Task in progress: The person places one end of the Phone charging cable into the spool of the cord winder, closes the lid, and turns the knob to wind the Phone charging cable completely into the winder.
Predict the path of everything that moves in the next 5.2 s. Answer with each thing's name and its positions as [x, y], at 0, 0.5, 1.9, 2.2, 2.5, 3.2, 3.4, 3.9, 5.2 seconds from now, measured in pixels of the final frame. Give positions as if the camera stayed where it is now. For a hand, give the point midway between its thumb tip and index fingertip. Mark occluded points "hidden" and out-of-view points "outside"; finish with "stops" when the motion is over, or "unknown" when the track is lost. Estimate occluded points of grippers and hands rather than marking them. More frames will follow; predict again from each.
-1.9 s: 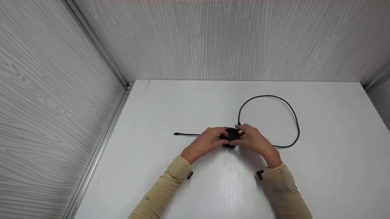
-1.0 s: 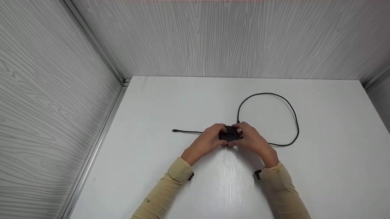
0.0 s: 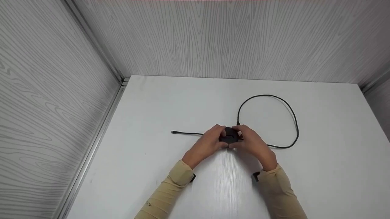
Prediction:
black cord winder: [230, 136] [230, 136] [227, 138] [228, 138] [229, 135] [231, 135] [231, 135] [231, 135] [246, 128]
black phone charging cable: [297, 127] [297, 127] [297, 127] [297, 128] [297, 127] [296, 129] [296, 130] [295, 131] [286, 130]
left hand: [223, 137] [227, 131] [212, 135] [214, 136] [217, 133] [218, 134] [217, 134] [215, 134] [211, 123]
right hand: [228, 134] [228, 134] [224, 136] [225, 135] [225, 135] [224, 135] [224, 135] [224, 136] [236, 127]

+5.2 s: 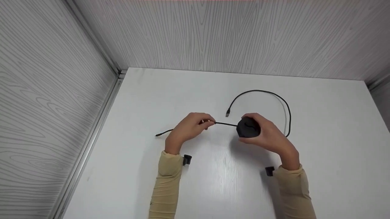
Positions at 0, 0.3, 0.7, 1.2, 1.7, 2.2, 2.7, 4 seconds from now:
black cord winder: [248, 128] [248, 127] [249, 128] [253, 127] [259, 128] [273, 127] [273, 122] [264, 106]
black phone charging cable: [289, 130] [288, 133] [288, 132] [234, 123] [239, 123] [249, 122] [252, 115] [247, 99]
left hand: [212, 121] [230, 123] [230, 124] [214, 118] [206, 116] [204, 115] [200, 110] [256, 125]
right hand: [238, 126] [237, 124] [238, 127] [243, 126] [248, 126] [260, 125] [263, 119] [255, 103]

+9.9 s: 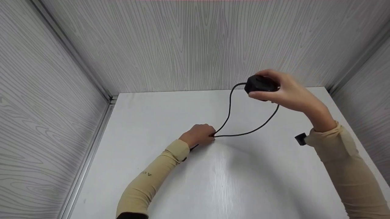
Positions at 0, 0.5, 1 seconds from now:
black cord winder: [261, 86] [255, 98] [255, 109]
black phone charging cable: [239, 84] [238, 91] [241, 97]
left hand: [210, 136] [202, 134] [197, 132]
right hand: [250, 84] [247, 94] [250, 99]

